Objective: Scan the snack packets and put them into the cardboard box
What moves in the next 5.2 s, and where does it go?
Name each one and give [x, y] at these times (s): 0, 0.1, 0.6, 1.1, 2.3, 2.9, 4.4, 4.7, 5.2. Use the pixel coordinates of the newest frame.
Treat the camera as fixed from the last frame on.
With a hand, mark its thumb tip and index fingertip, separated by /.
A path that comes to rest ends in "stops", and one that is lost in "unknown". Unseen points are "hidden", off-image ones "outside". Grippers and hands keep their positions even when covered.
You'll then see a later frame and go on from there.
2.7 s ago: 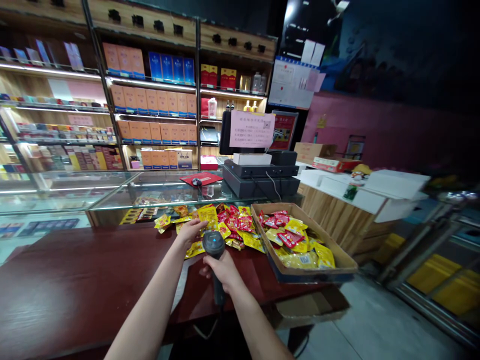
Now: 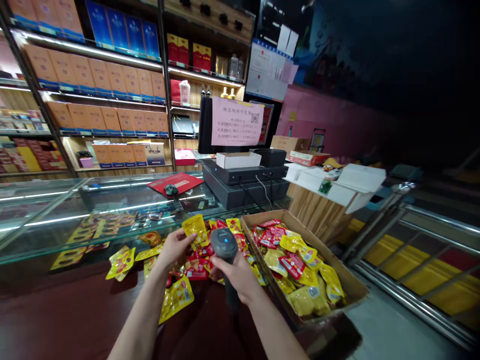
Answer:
gray handheld barcode scanner: [227, 262] [222, 269] [207, 271] [215, 267] [221, 262] [281, 242] [193, 267] [210, 264] [230, 270]
yellow snack packet: [196, 229] [198, 225] [199, 223] [199, 224] [200, 224] [253, 227] hidden hidden hidden
gold and red foil snack packet: hidden hidden hidden hidden hidden [184, 255] [173, 259] [188, 257] [207, 233]
left hand: [200, 234]/[199, 232] [200, 230]/[199, 225] [197, 226]/[196, 227] [199, 226]/[196, 225] [199, 226]/[198, 225] [235, 209]/[255, 221] [177, 255]/[176, 258] [190, 259]/[190, 246] [209, 241]/[210, 233]
right hand: [212, 258]/[214, 257] [206, 265]/[211, 264] [192, 271]/[197, 271] [200, 259]/[205, 258] [207, 258]/[210, 250] [270, 232]/[268, 230] [183, 261]/[184, 256] [199, 263]/[197, 254] [217, 264]/[218, 270]

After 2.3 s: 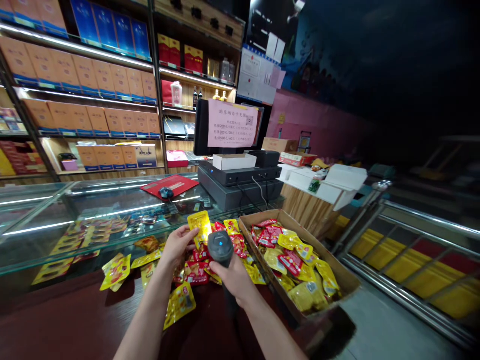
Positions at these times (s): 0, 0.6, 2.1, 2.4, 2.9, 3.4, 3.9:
gray handheld barcode scanner: [224, 265] [282, 242] [195, 272] [214, 268] [235, 273] [230, 276] [230, 274]
yellow snack packet: [200, 227] [253, 228] hidden hidden hidden hidden hidden
gold and red foil snack packet: hidden [187, 260] [174, 264] [190, 261] [209, 236] [214, 234] [214, 234]
left hand: [200, 230]/[198, 229] [236, 210]/[255, 222] [178, 260]/[176, 263] [192, 264]/[191, 250] [211, 244]/[210, 236] [217, 249]/[217, 239] [219, 250]/[218, 241]
right hand: [211, 261]/[213, 253] [271, 233]/[269, 231] [185, 266]/[185, 261] [203, 267]/[200, 258] [222, 267]/[222, 273] [215, 266]/[217, 275] [215, 266]/[218, 276]

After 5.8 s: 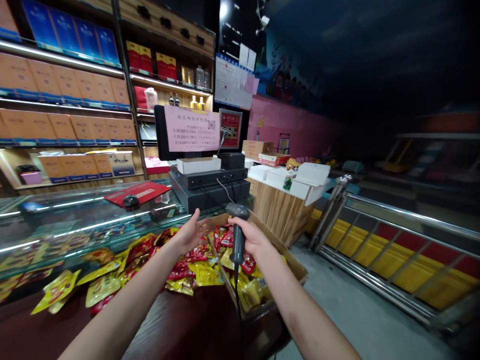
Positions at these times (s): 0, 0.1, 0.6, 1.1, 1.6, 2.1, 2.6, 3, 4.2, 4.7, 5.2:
gray handheld barcode scanner: [239, 232] [224, 235] [157, 287] [155, 299] [181, 271] [168, 291] [167, 291] [172, 284] [255, 231] [203, 247] [180, 261]
yellow snack packet: [94, 311] [94, 311] [94, 311] [134, 269] [156, 245] [157, 245] [160, 244] [162, 246] [239, 230] stops
left hand: [199, 209]/[212, 219] [181, 214]/[196, 223] [115, 286]/[109, 302] unknown
right hand: [229, 221]/[232, 222] [214, 226]/[217, 226] [139, 286]/[144, 277] [139, 296]/[142, 290] [166, 270]/[170, 264] [149, 290]/[156, 298] [149, 289]/[155, 298] [156, 282]/[163, 275] [246, 219]/[248, 221] [192, 235]/[194, 235] [168, 254]/[172, 251]

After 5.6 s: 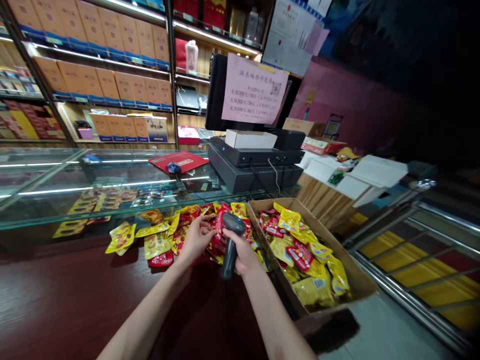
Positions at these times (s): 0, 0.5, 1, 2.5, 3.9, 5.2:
gray handheld barcode scanner: [231, 243] [246, 251] [218, 277] [273, 256] [235, 247] [226, 265]
red snack packet: [218, 229] [225, 231] [202, 222] [241, 231] [304, 284] [304, 284]
red snack packet: hidden hidden hidden hidden [207, 230] [194, 226]
left hand: [219, 230]/[212, 218] [225, 232]/[223, 234] [207, 225]/[202, 224] [228, 213]/[250, 226] [165, 203]/[183, 210] [196, 222]/[195, 225]
right hand: [223, 230]/[224, 227] [240, 234]/[238, 235] [200, 271]/[206, 272] [263, 241]/[261, 233] [223, 235]/[222, 230] [210, 258]/[211, 257]

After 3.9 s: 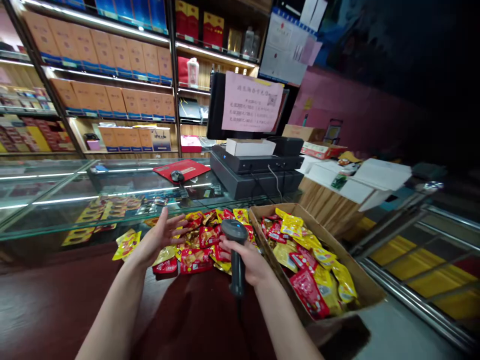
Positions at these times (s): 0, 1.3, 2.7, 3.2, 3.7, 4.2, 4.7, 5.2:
gray handheld barcode scanner: [236, 253] [228, 270] [227, 263] [287, 257] [319, 229] [251, 245] [220, 268] [221, 275]
red snack packet: [209, 236] [197, 232] [202, 237] [245, 241] [272, 225] stops
left hand: [169, 210]/[186, 216] [198, 228]/[197, 232] [204, 233]/[201, 238] [236, 220]/[244, 227] [264, 192]/[265, 203] [203, 216]/[215, 225] [161, 252]/[176, 257] [184, 263]/[182, 253]
right hand: [225, 241]/[224, 236] [212, 263]/[214, 262] [212, 256]/[216, 246] [273, 240]/[269, 237] [309, 209]/[308, 213] [240, 230]/[237, 231] [210, 254]/[211, 253] [210, 260]/[212, 256]

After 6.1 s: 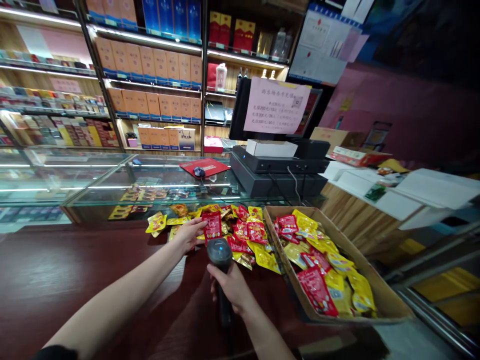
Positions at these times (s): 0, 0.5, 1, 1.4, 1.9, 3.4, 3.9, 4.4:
gray handheld barcode scanner: [222, 273] [225, 277] [235, 265] [254, 271] [338, 269] [208, 228] [224, 236] [263, 253]
red snack packet: [211, 225] [216, 229] [215, 233] [224, 248] [281, 235] [290, 239] stops
yellow snack packet: hidden hidden hidden hidden hidden [193, 217] [206, 228] [234, 235]
left hand: [208, 223]/[204, 221] [214, 224]/[210, 221] [213, 226]/[209, 222] [216, 233]/[220, 236] [270, 207]/[282, 222] [195, 216]/[199, 210] [210, 230]/[212, 222] [238, 232]/[232, 230]
right hand: [208, 264]/[212, 270] [210, 267]/[215, 271] [222, 259]/[225, 254] [243, 258]/[239, 252] [322, 249]/[315, 244] [201, 216]/[201, 218] [217, 227]/[217, 228] [252, 242]/[253, 238]

